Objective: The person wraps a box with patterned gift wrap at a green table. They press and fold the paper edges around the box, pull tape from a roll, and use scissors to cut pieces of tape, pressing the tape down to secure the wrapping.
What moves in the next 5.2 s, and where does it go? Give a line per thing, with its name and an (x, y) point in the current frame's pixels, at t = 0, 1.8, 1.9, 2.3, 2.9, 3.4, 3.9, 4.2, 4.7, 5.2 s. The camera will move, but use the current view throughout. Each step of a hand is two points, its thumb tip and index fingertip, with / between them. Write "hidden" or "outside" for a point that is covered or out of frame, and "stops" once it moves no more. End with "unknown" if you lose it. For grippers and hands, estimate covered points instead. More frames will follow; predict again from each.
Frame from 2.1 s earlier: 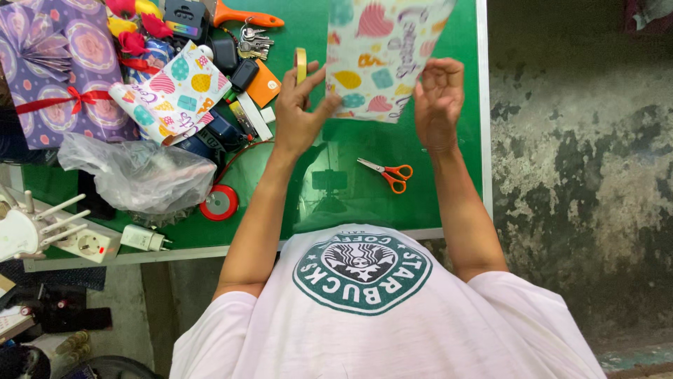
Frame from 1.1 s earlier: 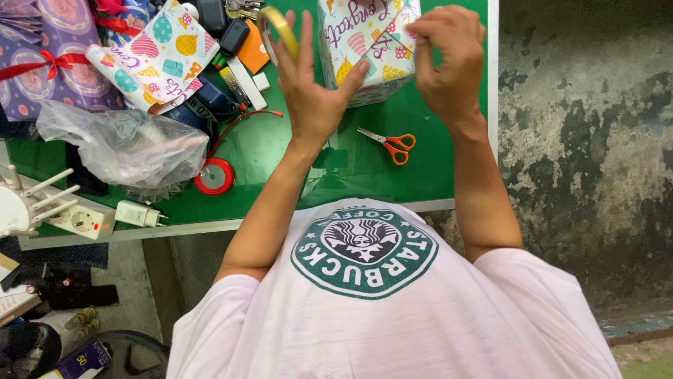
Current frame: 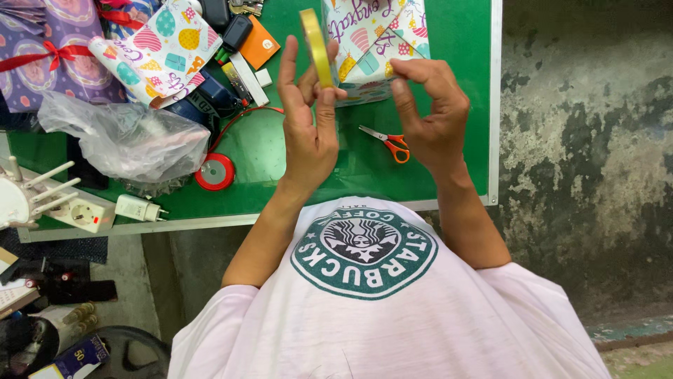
box wrapped in white Congrats gift paper: (376, 44) (376, 42) (374, 42) (367, 43) (361, 45) (372, 43) stops
roll of yellowish clear tape: (316, 51) (303, 22) (301, 22) (300, 19) (296, 10) (391, 67) (383, 62) (382, 55) (388, 44) (379, 48)
left hand: (329, 90)/(292, 49) (363, 34)/outside (350, 23)/outside (357, 16)/outside (364, 20)/outside (386, 116)/(376, 56) (383, 122)/(369, 63) (389, 120)/(376, 69) (385, 108)/(387, 80) (382, 104)/(382, 88)

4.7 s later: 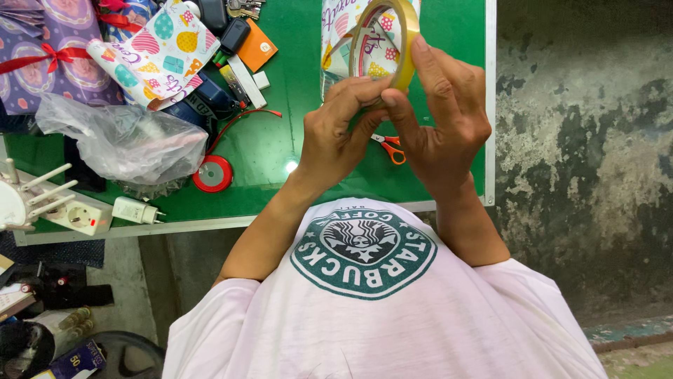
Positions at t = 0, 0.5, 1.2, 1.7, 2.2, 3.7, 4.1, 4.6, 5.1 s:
roll of yellowish clear tape: (384, 46) (375, 50) (377, 49) (374, 49) (374, 48) (386, 85) (387, 94) (379, 106) (379, 96)
left hand: (382, 109)/(384, 82) (378, 106)/(379, 89) (380, 106)/(384, 93) (380, 104)/(384, 92) (378, 104)/(384, 88) (391, 120)/(392, 63) (392, 120)/(402, 80) (386, 111)/(394, 75) (385, 104)/(392, 69)
right hand: (381, 88)/(419, 44) (376, 101)/(418, 66) (382, 103)/(428, 76) (385, 102)/(428, 71) (415, 70)/(426, 62) (406, 76)/(413, 73) (408, 77)/(415, 75) (442, 81)/(445, 83) (385, 152)/(389, 141)

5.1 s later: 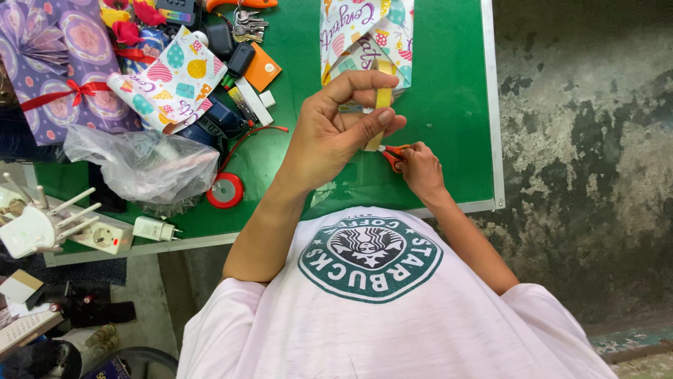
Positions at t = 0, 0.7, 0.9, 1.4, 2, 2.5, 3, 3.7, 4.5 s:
roll of yellowish clear tape: (381, 107) (380, 107) (378, 110) (375, 118) (344, 130) (363, 157) (368, 165) (339, 150) (336, 53)
orange-handled scissors: (392, 154) (464, 127) (452, 109) (430, 105) (448, 122) (398, 149) stops
left hand: (386, 115)/(391, 81) (385, 116)/(391, 76) (384, 118)/(390, 77) (385, 121)/(392, 81) (350, 140)/(340, 66) (355, 165)/(379, 104) (370, 174)/(390, 116) (346, 135)/(354, 105) (365, 86)/(387, 56)
right hand: (393, 160)/(396, 148) (456, 153)/(461, 126) (460, 159)/(479, 97) (471, 134)/(477, 93) (450, 136)/(463, 124) (402, 141)/(406, 139) (394, 116)/(401, 107) (436, 71)/(445, 73) (405, 60)/(412, 57)

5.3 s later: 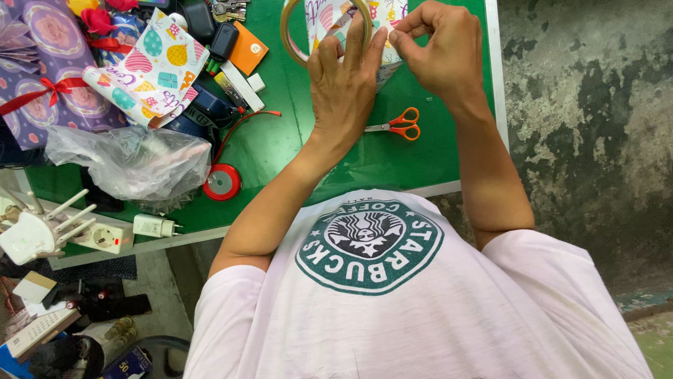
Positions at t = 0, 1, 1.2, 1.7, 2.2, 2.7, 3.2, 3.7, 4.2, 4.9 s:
roll of yellowish clear tape: (326, 29) (326, 31) (326, 32) (328, 32) (325, 27) (361, 58) (371, 57) (390, 66) (377, 76) (369, 125)
left hand: (363, 55)/(378, 26) (360, 57)/(377, 25) (359, 61)/(377, 28) (358, 61)/(377, 28) (359, 58)/(380, 22) (383, 97)/(339, 44) (391, 102)/(363, 31) (401, 108)/(381, 39) (393, 106)/(379, 48) (381, 101)/(381, 95)
right hand: (396, 34)/(404, 30) (387, 33)/outside (383, 27)/(408, 3) (407, 8)/(406, 12) (402, 1)/(406, 13) (393, 10)/outside (370, 97)/(391, 42) (401, 91)/(414, 74) (396, 68)/(408, 70) (390, 73)/(399, 72)

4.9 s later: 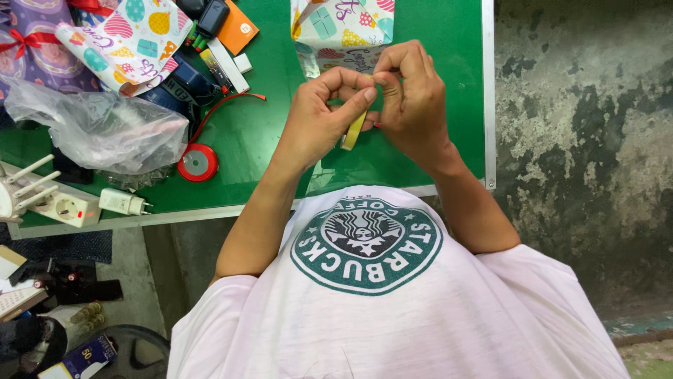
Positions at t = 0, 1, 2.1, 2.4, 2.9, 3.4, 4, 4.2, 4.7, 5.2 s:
roll of yellowish clear tape: (355, 118) (350, 112) (350, 121) (345, 125) (350, 139) (344, 136) (307, 106) (298, 40) (297, 19) (290, 20)
orange-handled scissors: hidden (425, 120) (410, 99) (400, 122) (390, 123) stops
left hand: (369, 94)/(371, 89) (364, 105)/(362, 75) (362, 117)/(362, 67) (351, 122)/(355, 67) (364, 145)/(380, 106) (357, 142)/(371, 98) (328, 101)/(324, 67) (327, 77)/(332, 44) (350, 44)/(345, 3) (377, 38)/outside
right hand: (379, 65)/(389, 65) (430, 143)/(422, 128) (436, 117)/(449, 96) (409, 125)/(409, 113) (378, 100)/(382, 88) (375, 100)/(378, 92) (396, 6)/(395, 4) (386, 5)/outside (393, 0)/outside (385, 10)/(390, 15)

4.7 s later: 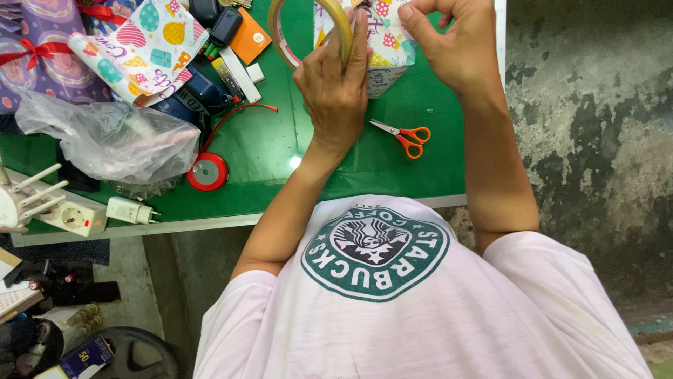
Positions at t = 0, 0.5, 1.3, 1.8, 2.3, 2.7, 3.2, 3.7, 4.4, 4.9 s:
roll of yellowish clear tape: (310, 29) (303, 30) (305, 29) (306, 29) (305, 25) (303, 22) (302, 22) (301, 22) (362, 41) (378, 77)
left hand: (362, 55)/(361, 17) (389, 49)/(354, 3) (389, 50)/(357, 5) (386, 53)/(360, 7) (387, 49)/(358, 4) (385, 47)/(355, 0) (384, 46)/(355, 0) (384, 47)/(354, 1) (387, 80)/(330, 9) (390, 118)/(366, 47)
right hand: (406, 13)/(407, 11) (398, 22)/(402, 26) (392, 27)/(401, 27) (391, 30)/(401, 23) (386, 27)/(397, 17) (385, 26)/(412, 4) (428, 51)/(388, 25) (421, 60)/(387, 28) (424, 53)/(429, 17) (379, 116)/(395, 84)

